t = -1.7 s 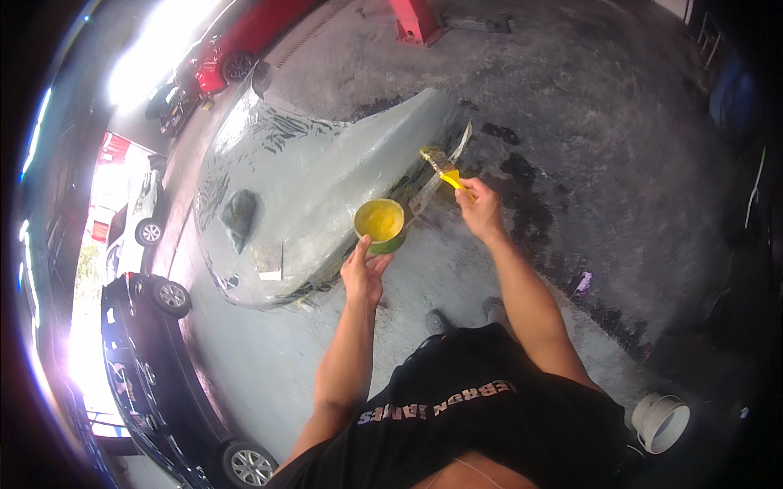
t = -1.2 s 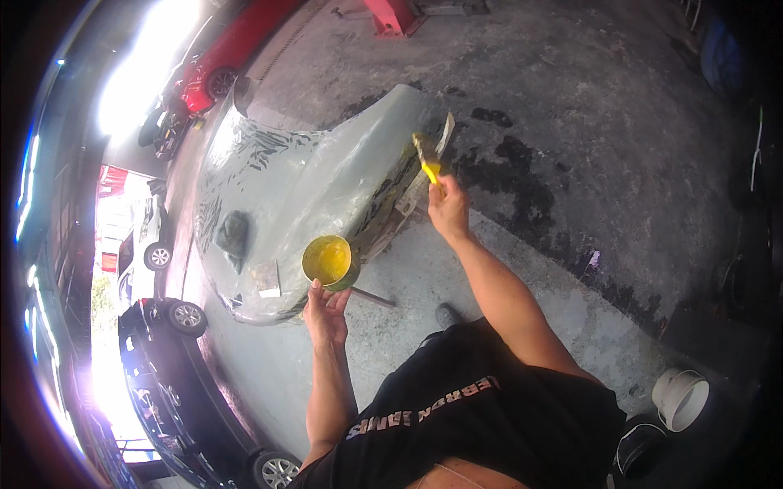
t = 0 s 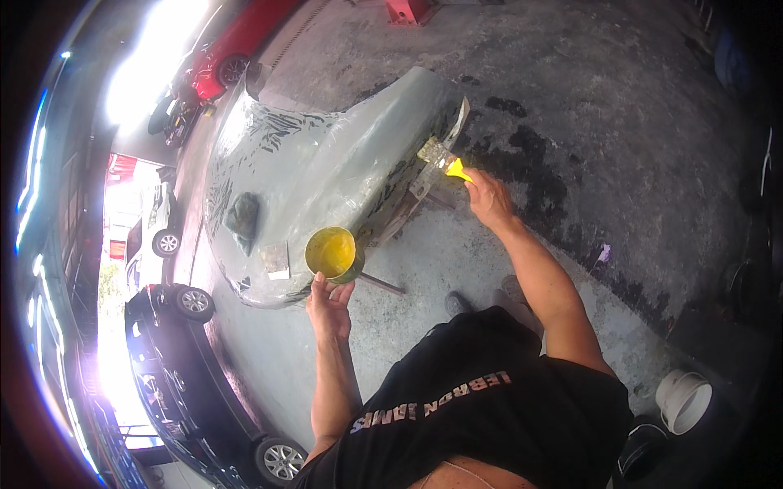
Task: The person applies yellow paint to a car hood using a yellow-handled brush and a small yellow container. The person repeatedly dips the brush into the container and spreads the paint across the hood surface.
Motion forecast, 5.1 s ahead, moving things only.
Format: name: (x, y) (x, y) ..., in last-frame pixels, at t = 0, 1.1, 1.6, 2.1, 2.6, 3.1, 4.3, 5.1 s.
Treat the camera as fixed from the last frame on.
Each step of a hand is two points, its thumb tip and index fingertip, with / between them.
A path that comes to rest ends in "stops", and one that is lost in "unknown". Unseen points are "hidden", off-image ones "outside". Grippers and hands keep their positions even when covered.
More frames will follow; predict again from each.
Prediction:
yellow-handled paintbrush: (450, 165) (421, 210) (415, 197) (419, 242) (435, 179) (437, 173) (409, 217) (427, 211)
small green can of yellow paint: (333, 254) (331, 260) (335, 260) (400, 239) (386, 223) (347, 247) (334, 257) (334, 266)
left hand: (316, 275)/(328, 270) (314, 281)/(325, 275) (318, 282)/(327, 276) (385, 256)/(385, 250) (372, 237)/(380, 238) (332, 266)/(342, 262) (319, 277)/(329, 274) (320, 286)/(330, 282)
right hand: (469, 185)/(467, 172) (431, 231)/(435, 223) (426, 222)/(430, 213) (443, 245)/(438, 238) (456, 193)/(456, 181) (445, 195)/(450, 189) (426, 235)/(425, 226) (439, 223)/(431, 224)

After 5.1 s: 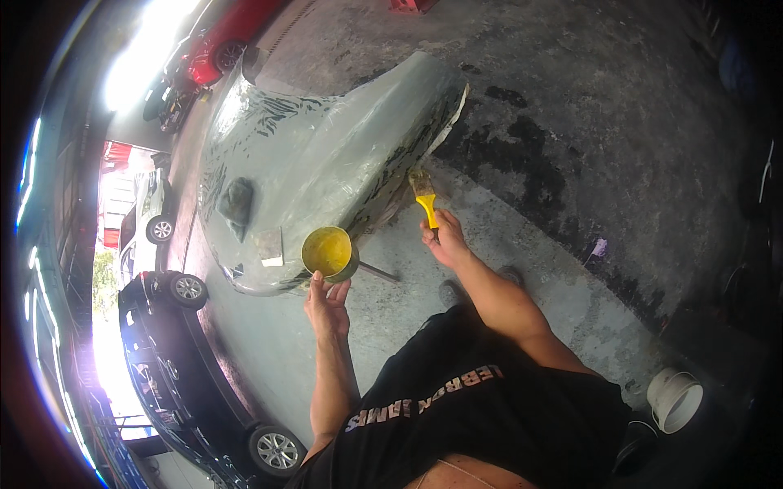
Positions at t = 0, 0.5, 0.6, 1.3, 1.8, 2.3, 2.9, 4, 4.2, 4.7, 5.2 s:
yellow-handled paintbrush: (425, 198) (450, 169) (449, 160) (441, 153) (443, 144) (416, 217) (444, 155) (463, 112) (462, 123) (477, 117) (475, 101)
small green can of yellow paint: (329, 253) (332, 256) (334, 257) (331, 251) (328, 249) (380, 229) (389, 191) (341, 240) (338, 242) stops
left hand: (315, 273)/(325, 270) (317, 277)/(328, 271) (318, 277)/(328, 272) (316, 272)/(326, 266) (311, 270)/(321, 264) (365, 245)/(370, 243) (375, 206)/(380, 208) (325, 259)/(335, 255) (321, 261)/(331, 256) stops
right hand: (437, 211)/(428, 211) (462, 188)/(454, 185) (461, 178)/(452, 177) (444, 175)/(449, 169) (451, 165)/(455, 160) (447, 215)/(443, 209) (470, 171)/(468, 159) (470, 134)/(469, 134) (473, 136)/(469, 137) (486, 130)/(480, 133) (481, 123)/(483, 124)

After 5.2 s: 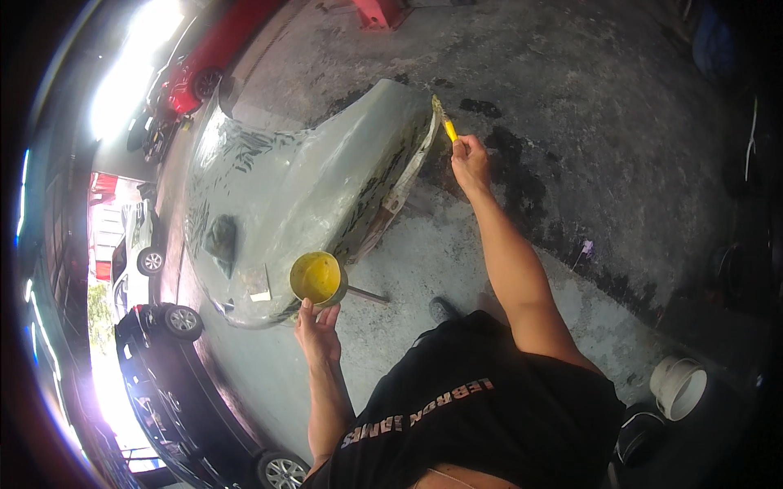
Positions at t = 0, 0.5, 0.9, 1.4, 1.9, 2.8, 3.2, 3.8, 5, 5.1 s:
yellow-handled paintbrush: (447, 122) (426, 148) (415, 160) (315, 263) (241, 179) (241, 124) (257, 142) (237, 141) (237, 143) (241, 148)
small green can of yellow paint: (318, 279) (322, 279) (327, 284) (317, 268) (241, 205) (222, 320) (220, 315) (218, 272) (226, 213) (224, 223)
left hand: (305, 301)/(314, 294) (310, 304)/(320, 299) (314, 307)/(323, 298) (309, 289)/(313, 280) (233, 220)/(250, 219) (215, 338)/(224, 329) (213, 333)/(222, 324) (210, 292)/(221, 283) (219, 226)/(233, 224) (217, 239)/(230, 236)
right hand: (454, 145)/(455, 145) (435, 170)/(441, 164) (432, 178)/(432, 173) (333, 253)/(328, 241) (254, 174)/(258, 169) (246, 119)/(250, 115) (258, 134)/(263, 128) (240, 136)/(244, 129) (243, 135)/(248, 131) (245, 138)/(249, 134)

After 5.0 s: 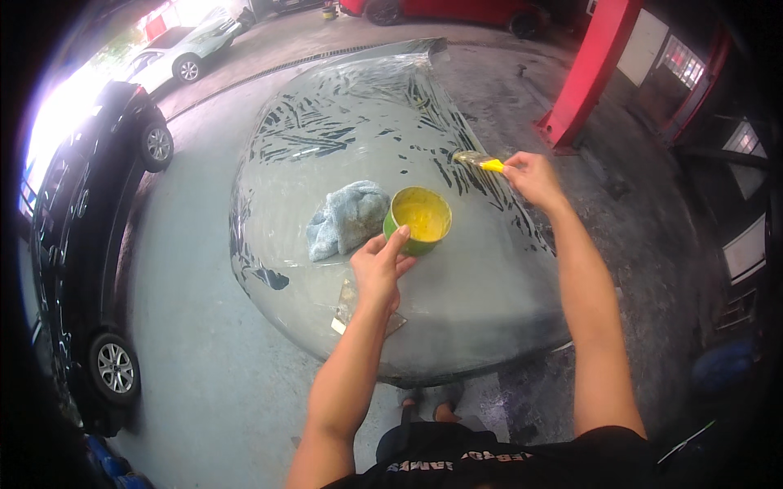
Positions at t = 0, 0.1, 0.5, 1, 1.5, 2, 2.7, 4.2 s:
yellow-handled paintbrush: (486, 163) (469, 159) (466, 159) (498, 190) (503, 171) (526, 192) (511, 234) (504, 192)
small green can of yellow paint: (417, 220) (409, 232) (359, 275) (365, 279) (376, 275) (416, 252) (481, 230) (375, 255)
left hand: (404, 230)/(401, 232) (391, 246)/(388, 244) (337, 299)/(340, 288) (341, 303)/(343, 291) (352, 298)/(353, 287) (394, 267)/(392, 262) (476, 236)/(461, 234) (350, 278)/(352, 265)
right hand: (507, 171)/(508, 170) (488, 164)/(490, 162) (486, 162)/(486, 162) (514, 194)/(516, 191) (522, 183)/(521, 177) (542, 204)/(543, 199) (534, 247)/(533, 241) (520, 193)/(520, 188)

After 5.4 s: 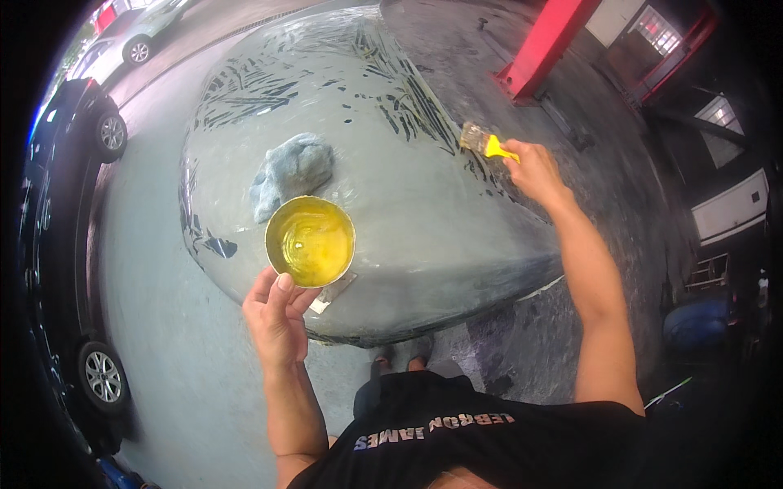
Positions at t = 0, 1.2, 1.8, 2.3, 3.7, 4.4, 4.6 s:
yellow-handled paintbrush: (489, 145) (491, 170) (499, 154) (495, 162) (503, 137) (492, 135) (479, 124)
small green can of yellow paint: (310, 241) (318, 260) (328, 265) (330, 288) (343, 299) (334, 307) (329, 312)
left hand: (281, 274)/(289, 259) (294, 290)/(298, 276) (307, 302)/(305, 281) (317, 327)/(310, 309) (333, 337)/(321, 321) (324, 347)/(311, 325) (320, 352)/(307, 329)
right hand: (511, 163)/(507, 152) (522, 194)/(504, 182) (516, 167)/(515, 161) (514, 164)/(506, 158) (526, 146)/(506, 129) (518, 137)/(505, 132) (501, 125)/(496, 121)

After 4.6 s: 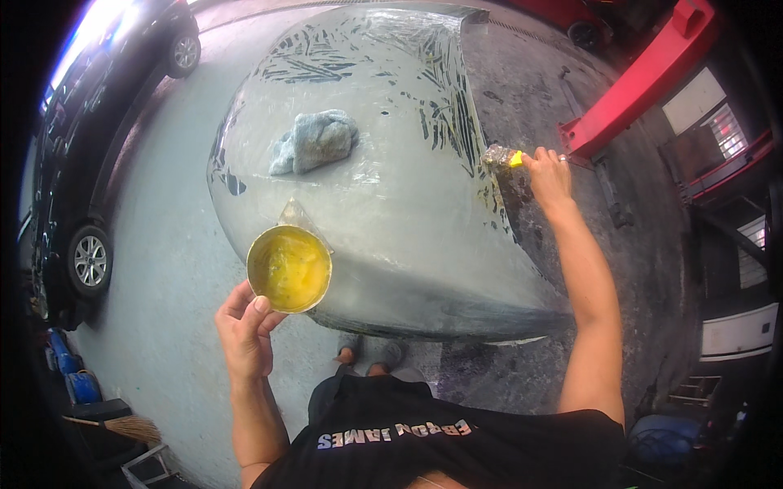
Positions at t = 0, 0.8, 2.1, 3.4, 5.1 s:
yellow-handled paintbrush: (511, 158) (510, 176) (515, 163) (493, 129) (481, 131)
small green can of yellow paint: (289, 269) (281, 267) (261, 276) (267, 287) (332, 174)
left hand: (262, 298)/(265, 276) (253, 294)/(260, 271) (233, 302)/(241, 285) (240, 315)/(245, 297) (308, 191)/(311, 183)
right hand: (532, 165)/(530, 160) (536, 189)/(527, 179) (527, 178)/(528, 170) (513, 141)/(505, 129) (499, 149)/(496, 139)

